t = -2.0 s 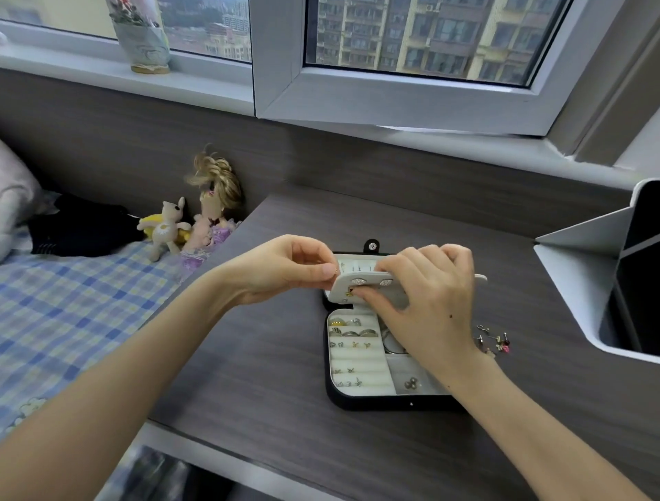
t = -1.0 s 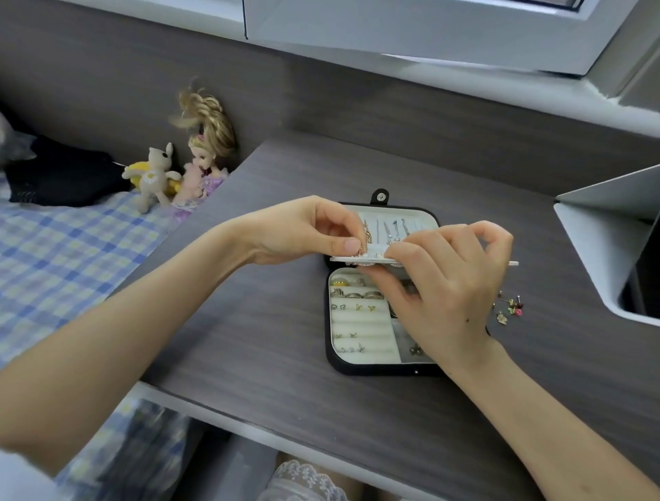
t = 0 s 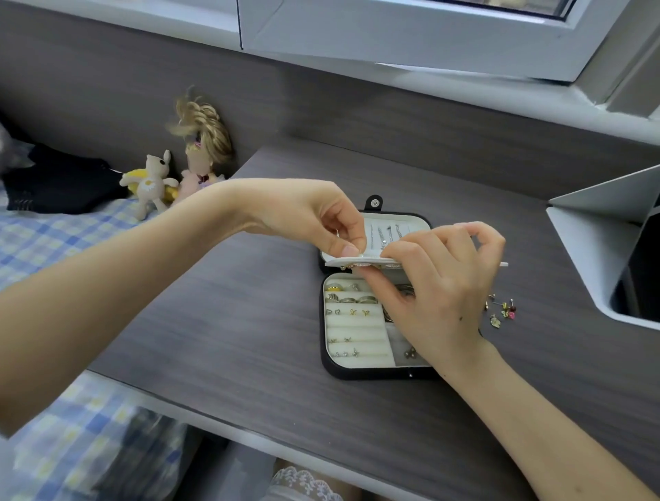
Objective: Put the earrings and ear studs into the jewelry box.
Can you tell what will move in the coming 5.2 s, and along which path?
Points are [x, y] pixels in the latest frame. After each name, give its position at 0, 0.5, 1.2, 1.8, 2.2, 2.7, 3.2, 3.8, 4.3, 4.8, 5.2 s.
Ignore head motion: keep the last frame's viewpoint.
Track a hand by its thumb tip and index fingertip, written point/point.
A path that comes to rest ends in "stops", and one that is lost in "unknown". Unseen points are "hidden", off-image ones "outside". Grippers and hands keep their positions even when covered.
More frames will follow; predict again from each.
white perforated earring panel: [382, 263] [386, 243] [391, 225] stops
silver drop earring: hidden hidden [392, 314] [395, 298] [407, 214] [400, 208] [398, 208] [401, 209] [404, 209] [402, 208] [400, 206]
black clover ear stud: hidden [353, 240] [347, 213] stops
left hand: [359, 260]/[355, 262] [365, 195]/[375, 224] [347, 209]/[352, 187] [347, 197]/[345, 189] [374, 177]/[373, 178] [393, 188]/[390, 187] [396, 188]/[389, 185] [397, 187]/[392, 187] [393, 186]/[391, 189] [392, 187]/[393, 190] [385, 185]/[383, 180]
right hand: [362, 245]/[393, 250] [352, 228]/[390, 202] [420, 291]/[420, 299] [393, 288]/[400, 295] [418, 208]/[408, 215] [418, 193]/[412, 202] [409, 199]/[408, 195] [419, 197]/[427, 185] [405, 194]/[408, 208] [407, 192]/[406, 209] [468, 207]/[469, 227]

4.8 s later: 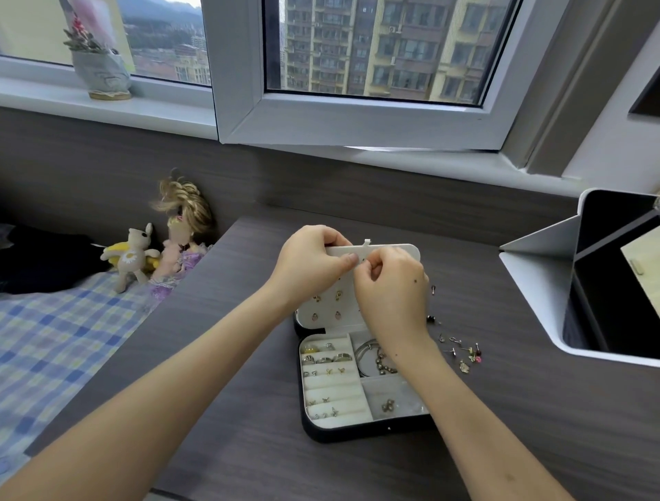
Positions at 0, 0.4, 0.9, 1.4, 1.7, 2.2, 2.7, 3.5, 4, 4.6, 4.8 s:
small dark ear stud: [431, 319] [431, 319] [421, 301] [410, 282] [360, 268] [353, 267] [350, 257] [373, 292] [361, 296] [359, 298] [363, 304]
left hand: [354, 252]/[355, 255] [348, 251]/[346, 247] [333, 259]/[339, 249] [325, 264]/[337, 255] [359, 273]/[360, 268] [352, 259]/[355, 262] [356, 239]/[345, 261] [341, 231]/[334, 251] [324, 226]/[326, 246] [321, 226]/[321, 247] [332, 239]/[328, 260]
right hand: [367, 255]/[368, 270] [420, 265]/[424, 282] [424, 310]/[420, 308] [410, 285]/[404, 285] [364, 266]/[350, 277] [350, 266]/[344, 273] [348, 257]/[347, 268] [371, 290]/[372, 292] [359, 302]/[365, 306] [357, 301]/[384, 298] [363, 301]/[395, 239]

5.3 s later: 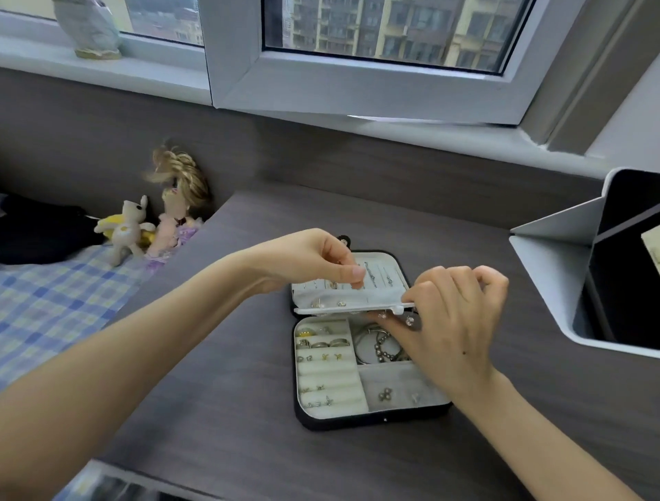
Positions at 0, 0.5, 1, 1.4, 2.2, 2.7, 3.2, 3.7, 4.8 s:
left hand: [373, 275]/[364, 290] [384, 291]/[371, 304] [372, 289]/[368, 305] [379, 291]/[372, 305] [386, 301]/[371, 302] [374, 290]/[368, 307] [376, 286]/[373, 305] [382, 288]/[376, 304] [376, 286]/[374, 302]
right hand: [375, 290]/[417, 296] [385, 296]/[409, 276] [375, 290]/[413, 271] stops

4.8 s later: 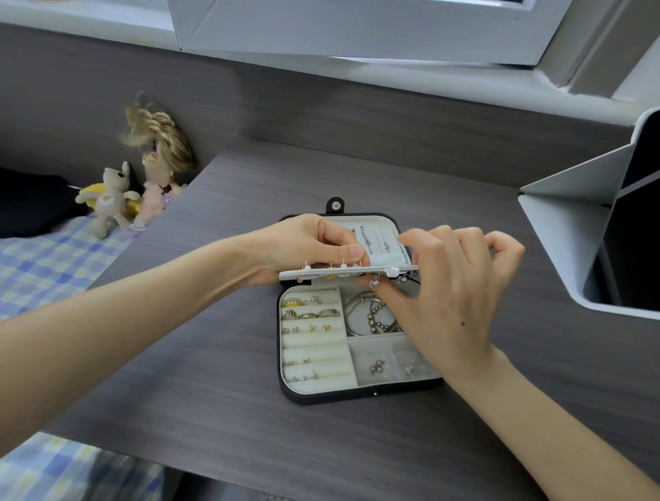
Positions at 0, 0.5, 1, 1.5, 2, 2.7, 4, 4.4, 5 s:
left hand: [368, 252]/[367, 269] [365, 254]/[364, 270] [367, 240]/[356, 261] [356, 249]/[347, 264] [363, 256]/[355, 271] [363, 251]/[354, 272] [369, 249]/[351, 269] stops

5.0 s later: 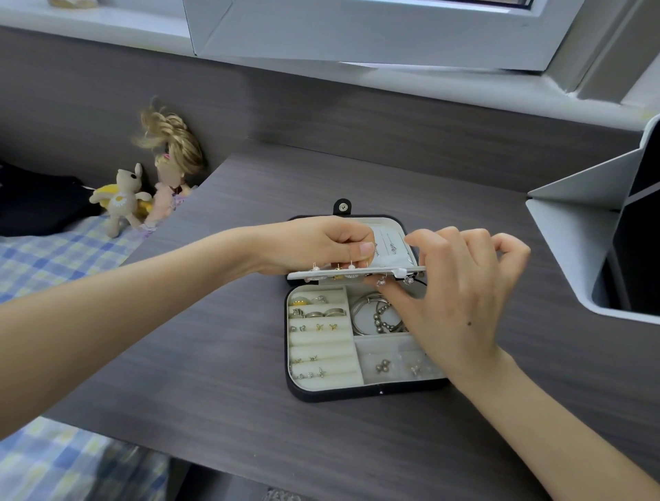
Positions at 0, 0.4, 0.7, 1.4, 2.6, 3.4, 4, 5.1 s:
left hand: [373, 247]/[357, 266] [372, 248]/[357, 266] [374, 251]/[359, 268] [367, 252]/[358, 272] [363, 266]/[370, 254] [358, 264]/[365, 252] [360, 268]/[367, 251] [363, 270]/[373, 260]

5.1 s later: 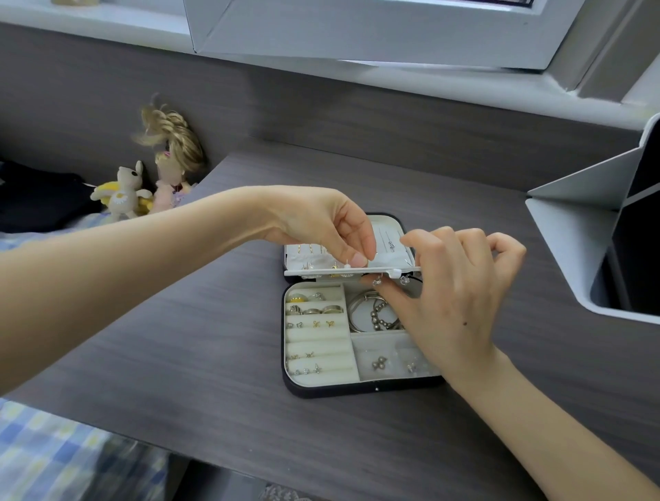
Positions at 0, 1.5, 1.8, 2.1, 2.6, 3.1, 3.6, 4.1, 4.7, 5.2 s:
left hand: [361, 267]/[370, 258] [358, 261]/[368, 260] [352, 259]/[367, 262] [351, 260]/[363, 262] [356, 262]/[369, 262] [361, 262]/[369, 261] [362, 261]/[371, 259] [366, 260]/[374, 259] [352, 265]/[356, 252] [349, 262]/[359, 260]

